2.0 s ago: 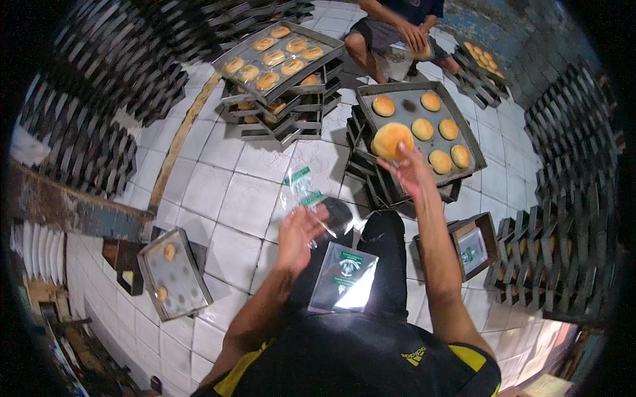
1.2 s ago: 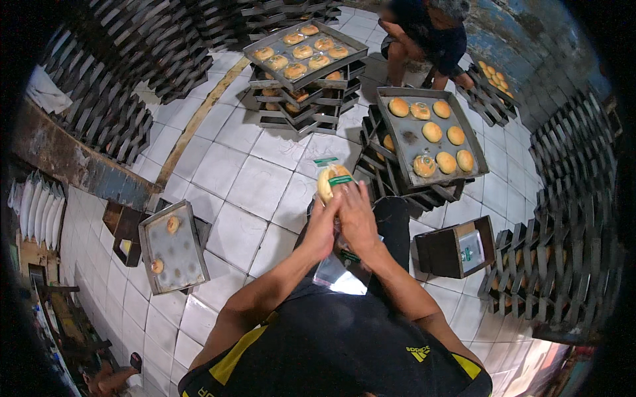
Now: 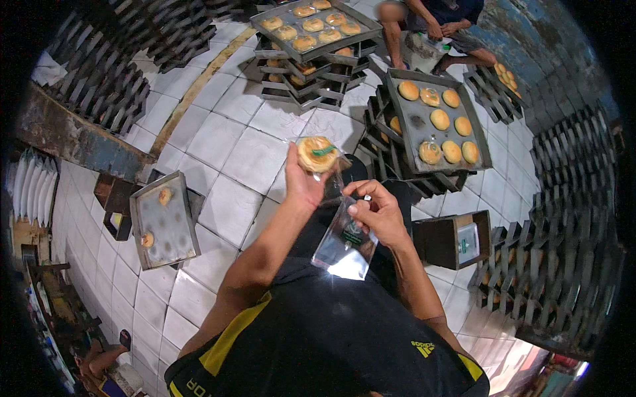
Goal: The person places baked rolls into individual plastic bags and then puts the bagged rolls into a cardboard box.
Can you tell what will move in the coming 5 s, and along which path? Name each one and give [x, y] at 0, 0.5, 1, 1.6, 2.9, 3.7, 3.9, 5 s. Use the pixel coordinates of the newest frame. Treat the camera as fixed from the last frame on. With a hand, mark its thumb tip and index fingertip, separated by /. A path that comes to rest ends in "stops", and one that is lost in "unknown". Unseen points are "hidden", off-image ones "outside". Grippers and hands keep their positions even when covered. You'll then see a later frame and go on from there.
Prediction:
round baked roll: [317, 154] [321, 157] [338, 161] [348, 192] [404, 138] [429, 121] [428, 119] [412, 115]
round baked roll: [451, 152] [451, 152] [451, 152] [451, 152] [451, 152] [451, 152] [451, 152] [452, 137]
clear plastic bag with green label: [320, 157] [323, 160] [340, 167] [349, 188] [406, 135] [427, 120] [427, 119] [412, 114]
clear plastic bag with green label: hidden hidden hidden hidden [352, 233] [357, 171] [354, 161] [356, 139]
left hand: [293, 143]/[321, 139] [294, 147]/[322, 142] [313, 147]/[336, 145] [325, 152]/[348, 161] [357, 146]/[363, 142] [340, 183]/[344, 190] [347, 177]/[352, 186] [333, 162]/[341, 166]
right hand: [345, 210]/[354, 211] [350, 216]/[356, 210] [335, 230]/[345, 231] [367, 178]/[370, 175] [413, 166]/[413, 163] [433, 182]/[438, 172] [426, 137]/[433, 128] [448, 140]/[453, 135]

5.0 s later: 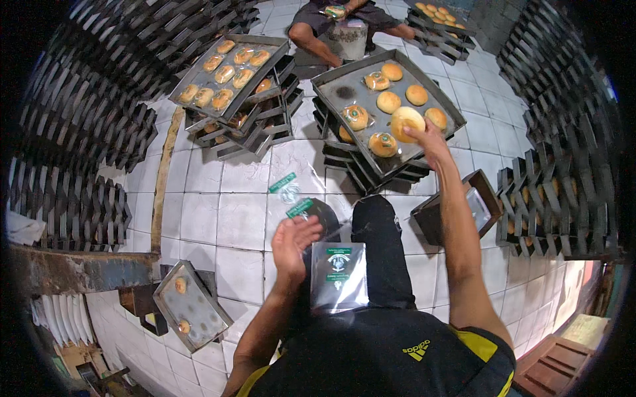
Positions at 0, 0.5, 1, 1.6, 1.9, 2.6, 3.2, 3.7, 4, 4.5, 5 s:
round baked roll: [406, 124] [327, 251] [284, 239] [273, 212] [273, 216] [298, 265] [319, 244] [407, 146] [407, 146] [415, 121] [404, 135]
clear plastic bag with green label: [295, 194] [304, 202] [285, 226] [268, 223] [278, 216] [299, 258] [319, 241] [407, 146] [407, 146] [415, 121] [404, 135]
clear plastic bag with green label: hidden hidden hidden hidden hidden hidden hidden [337, 276] [338, 273] [314, 201] [309, 202]
left hand: [289, 220]/[300, 217] [301, 192]/[308, 196] [293, 232]/[300, 215] [247, 208]/[280, 184] [251, 203]/[278, 188] [279, 216]/[292, 223] [300, 234]/[306, 241] [323, 268]/[319, 253] [328, 287]/[328, 275] [308, 220]/[316, 224] [305, 217]/[315, 222]
right hand: [404, 128]/[409, 118] [347, 245]/[342, 238] [315, 247]/[300, 226] [309, 259]/[310, 255] [320, 322]/[329, 313] [320, 222]/[329, 224] [347, 243]/[343, 236] [385, 221]/[392, 199] [366, 275]/[363, 265] [416, 114]/[421, 105] [432, 120]/[442, 117]

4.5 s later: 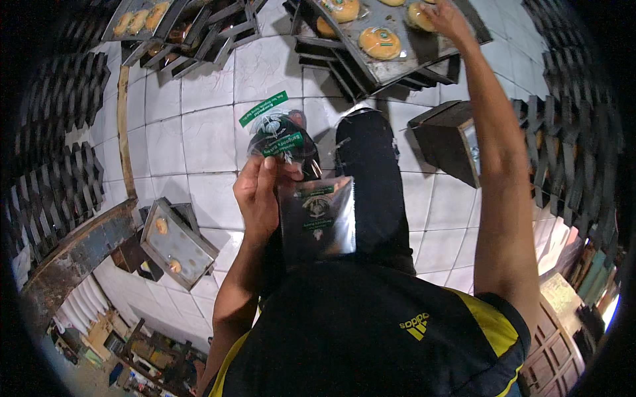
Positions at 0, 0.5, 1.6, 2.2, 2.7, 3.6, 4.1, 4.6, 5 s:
round baked roll: [421, 16] [408, 28] stops
round baked roll: [449, 26] [446, 25] [253, 177] [262, 119] [281, 161] [288, 130] [389, 22] [452, 14] [452, 14]
clear plastic bag with green label: [421, 16] [408, 28] stops
clear plastic bag with green label: [274, 129] [267, 132] [235, 132] [265, 120] [285, 145] [290, 121] [390, 20] [452, 14] [452, 14]
clear plastic bag with green label: hidden hidden hidden hidden hidden hidden [310, 238] [314, 231] [230, 138]
left hand: [267, 160]/[280, 162] [262, 157]/[278, 160] [230, 180]/[250, 156] [207, 149]/[245, 118] [219, 182]/[249, 153] [215, 184]/[228, 184] [273, 156]/[270, 129] [298, 231]/[300, 217] [253, 166]/[267, 169]
right hand: [420, 8]/outside [438, 18]/[450, 18] [273, 213]/[244, 200] [265, 252]/[268, 248] [284, 194]/[280, 183] [296, 147]/[318, 166] [422, 95]/[420, 86] [342, 223]/[341, 209] [413, 57]/[415, 49]

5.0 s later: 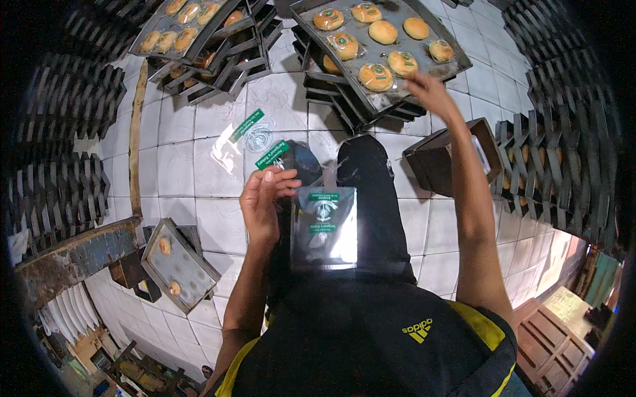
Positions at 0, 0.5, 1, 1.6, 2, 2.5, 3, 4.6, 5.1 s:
round baked roll: [383, 33] [374, 34] [341, 92] [263, 188] [256, 147] [245, 142] [283, 164] [375, 40] [375, 40]
clear plastic bag with green label: [255, 144] [273, 150] [254, 123] [251, 148] [269, 140] [251, 141] [287, 162] [375, 40] [375, 40]
left hand: [271, 172]/[282, 176] [274, 174]/[284, 172] [252, 141]/[261, 144] [239, 169]/[262, 158] [231, 161]/[256, 138] [204, 161]/[236, 134] [226, 180]/[260, 161] [306, 230]/[311, 217] [302, 232]/[306, 220]
right hand: [405, 90]/[408, 83] [369, 29]/[386, 26] [345, 112]/[346, 82] [285, 219]/[265, 200] [276, 185]/[262, 170] [281, 249]/[287, 242] [295, 234]/[292, 219] [340, 218]/[338, 204] [349, 233]/[335, 205]

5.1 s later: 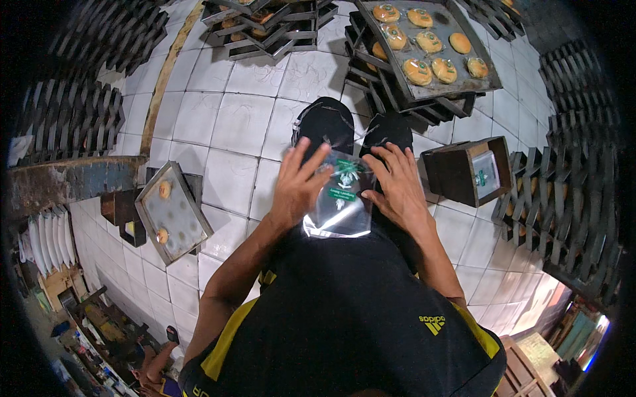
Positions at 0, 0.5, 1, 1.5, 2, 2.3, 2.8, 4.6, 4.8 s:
round baked roll: [460, 43] [460, 43] [463, 47] [440, 31] [356, 127] [307, 127] [314, 90] [323, 129] [354, 188]
clear plastic bag with green label: [341, 189] [294, 120] [283, 145] [298, 110] [340, 82] [302, 94] [321, 88] [323, 129] [355, 187]
left hand: [323, 184]/[332, 173] [303, 119]/[312, 126] [313, 95]/[321, 103] [302, 92]/[315, 98] [318, 87]/[344, 94] [293, 117]/[308, 110] [272, 91]/[311, 79] [288, 128]/[320, 118] [314, 161]/[317, 116]
right hand: [371, 193]/[367, 159] [447, 88]/[447, 79] [469, 41]/[472, 49] [445, 35]/[442, 33] [365, 144]/[358, 129] [315, 159]/[304, 132] [314, 150]/[313, 141] [339, 165]/[344, 129] [349, 179]/[340, 160]

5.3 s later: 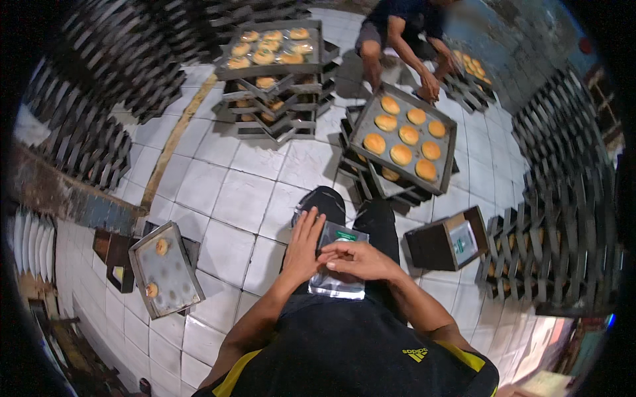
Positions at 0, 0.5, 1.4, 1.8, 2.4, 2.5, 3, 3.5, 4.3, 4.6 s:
round baked roll: [390, 104] [390, 104] [394, 106] [369, 125] [363, 156] [336, 188] [182, 258] [176, 267] stops
round baked roll: [386, 122] [386, 122] [386, 122] [388, 127] [363, 169] [326, 184] [187, 246] [182, 278] stops
stack of clear plastic bags: [339, 264] [337, 263] [324, 260] [325, 262] [347, 256] [347, 256] [349, 252] [335, 257] [319, 278] [331, 270]
left hand: [330, 250]/[324, 218] [331, 253]/[325, 223] [320, 249]/[309, 219] [321, 249]/[310, 222] [326, 216]/[311, 190] [319, 205]/[310, 184] [173, 267]/[181, 252] [323, 248]/[314, 224] [316, 260]/[325, 247] [325, 270]/[336, 260]
right hand: [335, 259]/[325, 244] [393, 132]/[393, 137] [401, 107]/[400, 108] [375, 131]/[381, 122] [366, 165]/[364, 152] [347, 192]/[344, 174] [324, 245]/[316, 216] [353, 247]/[355, 224] [349, 270]/[347, 241] [362, 268]/[358, 247]

